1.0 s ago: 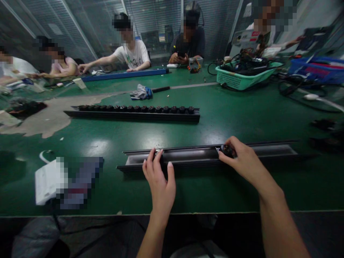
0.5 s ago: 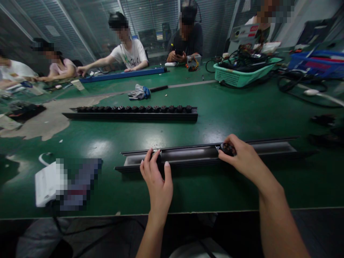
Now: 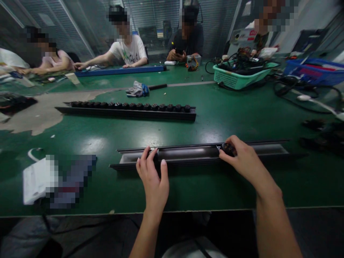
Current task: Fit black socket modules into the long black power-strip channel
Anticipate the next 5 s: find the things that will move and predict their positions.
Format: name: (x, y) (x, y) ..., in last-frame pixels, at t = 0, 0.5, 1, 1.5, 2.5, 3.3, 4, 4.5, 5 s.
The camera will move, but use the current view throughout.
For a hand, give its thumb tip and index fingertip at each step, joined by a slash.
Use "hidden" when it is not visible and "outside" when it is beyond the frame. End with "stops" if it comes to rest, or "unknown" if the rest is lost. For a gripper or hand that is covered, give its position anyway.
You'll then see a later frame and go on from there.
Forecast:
black socket module: (227, 149) (233, 149) (240, 148) (244, 149) (265, 148) (294, 147) outside hidden hidden
right hand: (220, 151)/(226, 148) (226, 151)/(230, 148) (231, 151)/(236, 146) (234, 150)/(240, 147) (256, 148)/(260, 143) (281, 147)/(286, 141) (340, 157)/outside unknown

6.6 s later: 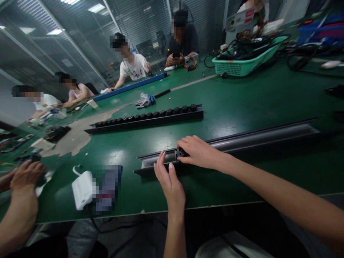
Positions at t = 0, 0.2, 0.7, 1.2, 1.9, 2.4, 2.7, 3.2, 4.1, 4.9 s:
black socket module: (182, 152) (188, 151) (189, 151) (195, 150) (201, 148) (209, 146) (213, 145) (222, 143) (243, 139) (255, 137)
left hand: (170, 166)/(166, 154) (170, 166)/(171, 154) (172, 165)/(179, 158) stops
right hand: (179, 158)/(180, 151) (184, 157)/(185, 151) (184, 156)/(187, 151) (191, 154)/(193, 150) (197, 153)/(199, 148) (205, 151)/(206, 146) (208, 150)/(209, 146) (217, 148)/(217, 144) (238, 144)/(237, 138) (245, 140)/(246, 135)

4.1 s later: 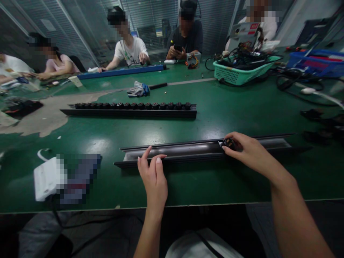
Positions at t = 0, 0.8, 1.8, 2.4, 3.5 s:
black socket module: (230, 144) (240, 144) (260, 143) (271, 141) (304, 140)
right hand: (224, 148)/(224, 143) (231, 146)/(232, 141) (250, 144)/(251, 140) (261, 143)/(264, 137) (289, 138)/(295, 137)

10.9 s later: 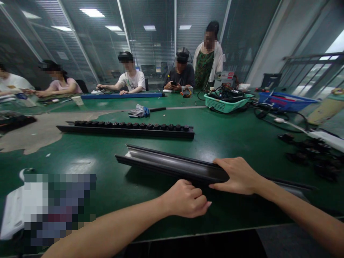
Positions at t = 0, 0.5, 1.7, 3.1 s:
empty long black channel: (207, 175) (259, 152) (273, 140) (269, 132)
left hand: (208, 204)/(196, 203) (208, 202)/(197, 203) (207, 197)/(198, 200) (209, 200)/(196, 202)
right hand: (211, 184)/(215, 170) (252, 154)/(263, 148) (271, 143)/(286, 143) (190, 134)/(189, 131)

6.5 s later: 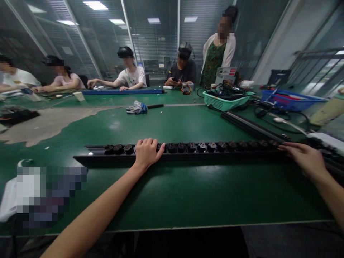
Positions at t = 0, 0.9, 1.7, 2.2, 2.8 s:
left hand: (164, 145)/(156, 147) (164, 146)/(157, 147) (165, 147)/(157, 149) (167, 150)/(154, 149) (161, 147)/(148, 150)

